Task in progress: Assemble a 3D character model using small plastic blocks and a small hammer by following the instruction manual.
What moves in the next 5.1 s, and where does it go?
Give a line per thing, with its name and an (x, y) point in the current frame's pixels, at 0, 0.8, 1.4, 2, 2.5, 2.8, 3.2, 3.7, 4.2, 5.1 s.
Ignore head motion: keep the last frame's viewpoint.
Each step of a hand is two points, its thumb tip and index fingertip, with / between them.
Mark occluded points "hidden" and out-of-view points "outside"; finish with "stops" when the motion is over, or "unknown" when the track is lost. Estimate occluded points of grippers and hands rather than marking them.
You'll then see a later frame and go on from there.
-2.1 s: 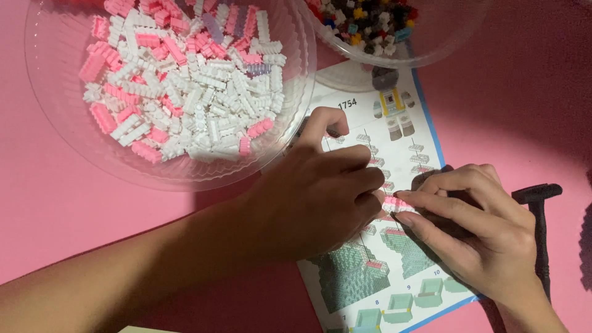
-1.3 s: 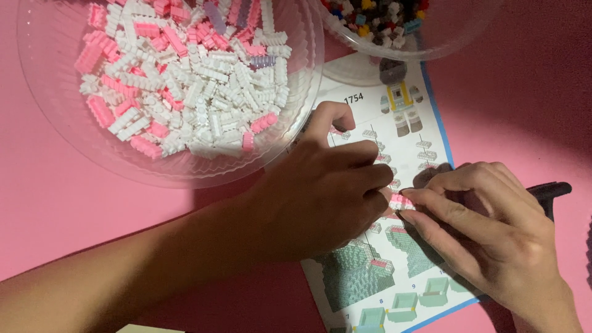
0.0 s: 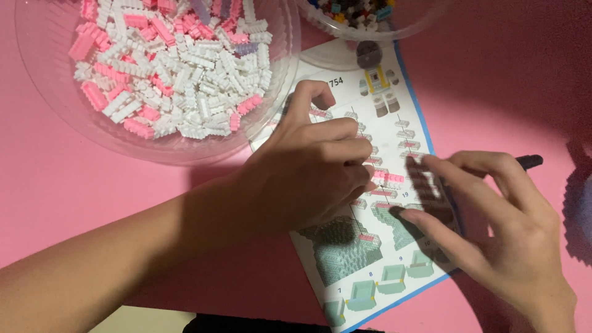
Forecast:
small black hammer: (529, 163) (529, 163) (529, 163) (529, 163) (529, 163) (529, 163) (529, 163) (535, 209) (472, 228) (526, 216)
pink and white block strip: (385, 180) (389, 182) (386, 181) (386, 182) (386, 182) (381, 180) (383, 178) (396, 177) (405, 179) (405, 182)
left hand: (365, 157)/(328, 188) (378, 169)/(347, 184) (369, 153)/(336, 184) (364, 152)/(334, 186) (365, 157)/(336, 187) (356, 155)/(336, 186) (352, 151)/(328, 185) (375, 166)/(350, 182) (388, 161)/(350, 184) (377, 171)/(354, 187)
right hand: (408, 210)/(430, 161) (391, 186)/(396, 171) (391, 187)/(396, 173) (389, 188)/(395, 172) (393, 191)/(398, 171) (390, 187)/(390, 173) (388, 205)/(395, 163) (563, 263)/(570, 251) (497, 294)/(482, 264) (544, 258)/(549, 253)

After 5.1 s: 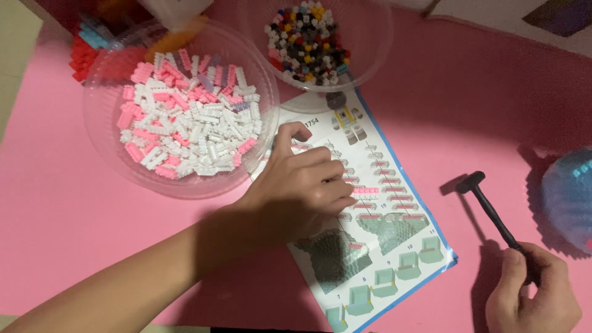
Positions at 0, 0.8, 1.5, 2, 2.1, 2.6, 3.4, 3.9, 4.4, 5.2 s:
small black hammer: (491, 215) (503, 229) stops
small pink block: hidden hidden (356, 110) (404, 150) (400, 151) (401, 138) (396, 169) (390, 170) (387, 160) (391, 163)
left hand: (343, 186)/(325, 201) (358, 219)/(346, 202) (209, 122)/(197, 125) (198, 114)/(194, 117) (193, 106)/(186, 107) (308, 142)/(323, 118) (388, 169)/(396, 163) (394, 170)/(395, 161) (388, 152)/(397, 151) (392, 154)/(398, 156)
right hand: (515, 252)/(519, 246) (191, 104)/(210, 104) (351, 121)/(360, 113) (402, 166)/(402, 143) (400, 167)/(400, 144) (402, 154)/(408, 132) (393, 180)/(406, 160) (384, 189)/(398, 152) (385, 170)/(399, 147) (387, 166)/(399, 149)

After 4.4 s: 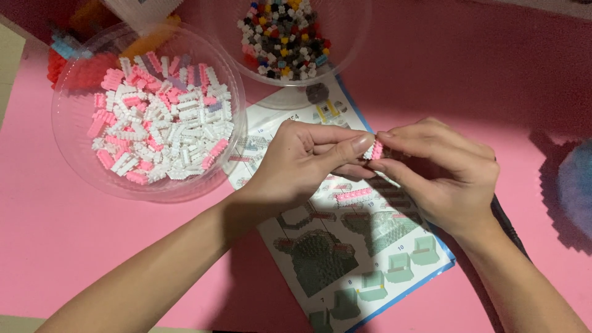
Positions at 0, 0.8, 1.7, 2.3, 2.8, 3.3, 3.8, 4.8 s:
small black hammer: (504, 220) (504, 220) hidden hidden hidden (479, 207) (440, 220) (412, 220)
small pink block: (376, 151) (381, 153) (374, 157) (373, 159) (369, 175) stops
small white block: (369, 152) (372, 154) (367, 159) (366, 162) (363, 172) stops
left hand: (367, 143)/(382, 141) (369, 145)/(382, 146) (364, 146)/(377, 155) (367, 148)/(383, 149) (359, 155)/(359, 154) (343, 173)/(360, 167) (349, 177)/(352, 169) (345, 181)/(349, 171)
right hand: (370, 162)/(383, 137) (373, 157)/(384, 139) (365, 163)/(372, 144) (365, 161)/(373, 144) (378, 193)/(386, 143) (518, 253)/(529, 246) (515, 261)/(493, 251) (470, 258)/(459, 248)

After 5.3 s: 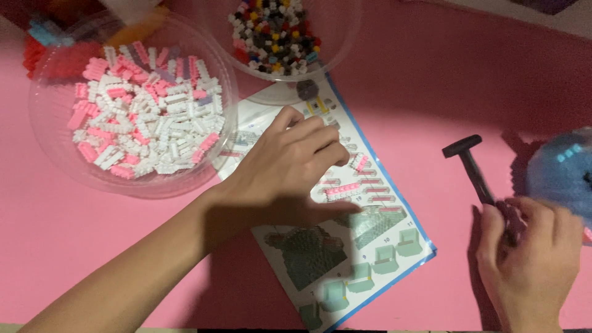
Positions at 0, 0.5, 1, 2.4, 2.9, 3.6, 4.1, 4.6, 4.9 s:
small black hammer: (478, 183) (477, 166) (477, 166) (477, 166) (477, 166) (477, 166) (477, 166) (490, 184) (488, 206)
pink and white block strip: (342, 191) (352, 180) (357, 181) (367, 180) (369, 182) (369, 183) (366, 182) (369, 181) (369, 177)
small pink block: (362, 163) (374, 170) (378, 177) hidden hidden hidden hidden hidden hidden
small white block: (356, 161) (368, 166) (384, 177) hidden hidden hidden hidden hidden hidden
left hand: (362, 210)/(338, 165) (361, 190)/(331, 181) (357, 179)/(329, 183) (352, 177)/(331, 183) (350, 186)/(328, 187) (348, 183)/(323, 192) (350, 186)/(322, 189) (343, 180)/(324, 187) (352, 180)/(343, 182)
right hand: (489, 208)/(513, 204) (388, 171)/(371, 153) (396, 175)/(376, 157) (373, 180)/(369, 165) (370, 180)/(369, 165) (369, 182)/(366, 167) (366, 184)/(364, 168) (485, 218)/(509, 200) (505, 238)/(517, 239)

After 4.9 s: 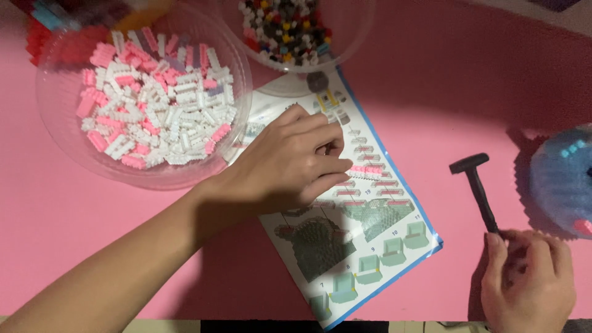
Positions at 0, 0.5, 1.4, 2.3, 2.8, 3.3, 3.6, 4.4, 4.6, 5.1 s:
small black hammer: (481, 201) (443, 225) (477, 207) hidden hidden (495, 175) stops
pink and white block strip: (364, 172) (370, 176) (369, 175) (379, 176) (368, 155) (373, 159) (375, 153) (384, 147) stops
left hand: (348, 174)/(339, 176) (355, 180)/(348, 179) (353, 181)/(350, 172) (364, 175)/(368, 164) (360, 162)/(360, 139) (368, 166)/(357, 164) (366, 161)/(338, 170) (364, 153)/(361, 141) (366, 155)/(359, 147) (363, 151)/(353, 146)
right hand: (496, 233)/(508, 233) (463, 275)/(450, 265) (489, 259)/(481, 245) (422, 159)/(414, 161) (384, 157)/(382, 148) (377, 163)/(375, 157) (384, 172)/(391, 135) (386, 158)/(392, 140) (386, 164)/(391, 146) (391, 160)/(401, 140)

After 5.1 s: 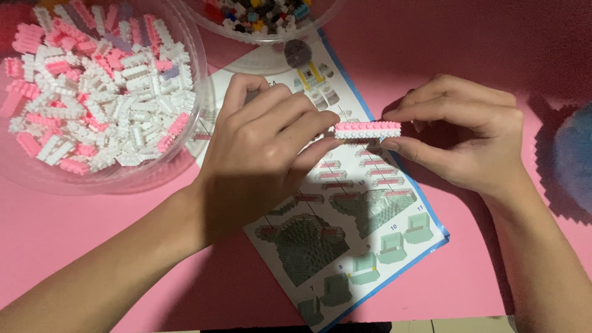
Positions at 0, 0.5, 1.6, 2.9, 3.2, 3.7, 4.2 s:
pink and white block strip: (367, 130) (366, 131) (369, 132) (365, 150) (352, 149) stops
left hand: (342, 133)/(331, 127) (340, 134)/(331, 127) (347, 131)/(330, 137) (349, 161)/(334, 152) (350, 161)/(339, 127) (76, 105)/(97, 101) (95, 103)/(96, 110)
right hand: (379, 141)/(389, 117) (378, 142)/(389, 122) (401, 125)/(397, 134) (374, 157)/(381, 136) (351, 160)/(350, 140) (346, 169)/(343, 144) (347, 161)/(341, 143)

